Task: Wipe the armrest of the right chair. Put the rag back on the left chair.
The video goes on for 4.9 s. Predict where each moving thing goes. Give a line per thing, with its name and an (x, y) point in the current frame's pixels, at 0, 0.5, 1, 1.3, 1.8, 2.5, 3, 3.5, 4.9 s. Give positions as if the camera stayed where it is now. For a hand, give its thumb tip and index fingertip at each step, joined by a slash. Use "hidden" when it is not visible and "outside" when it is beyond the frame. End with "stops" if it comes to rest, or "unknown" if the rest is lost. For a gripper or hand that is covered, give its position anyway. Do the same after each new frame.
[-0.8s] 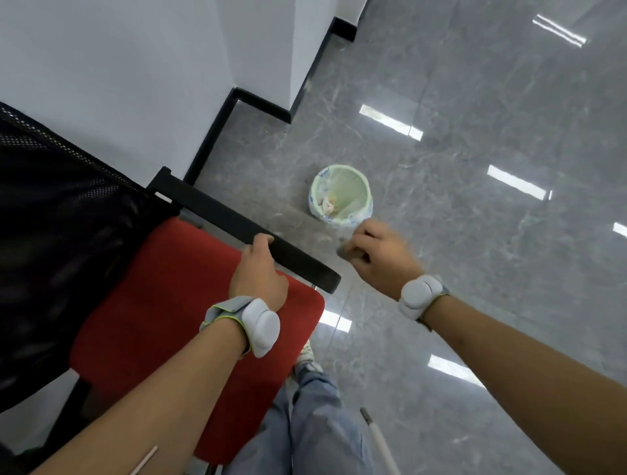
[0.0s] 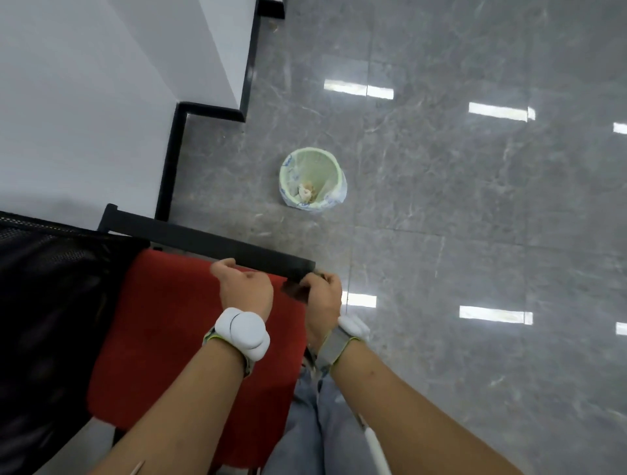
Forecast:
gray-brown rag: (295, 289) (280, 255) (201, 239) (167, 234) (104, 225) (137, 229) (274, 260) (320, 294) outside
left hand: (246, 279)/(231, 259) (223, 273)/(211, 257) (190, 254)/(177, 248) (162, 253)/(152, 244) (108, 257)/(101, 232) (132, 270)/(124, 245) (170, 291)/(159, 266) (120, 419)/(113, 400) outside
right hand: (300, 279)/(306, 273) (280, 264)/(273, 256) (217, 248)/(193, 242) (180, 242)/(160, 238) (114, 226)/(99, 232) (156, 234)/(145, 243) (293, 276)/(293, 278) (327, 289)/(327, 297) outside

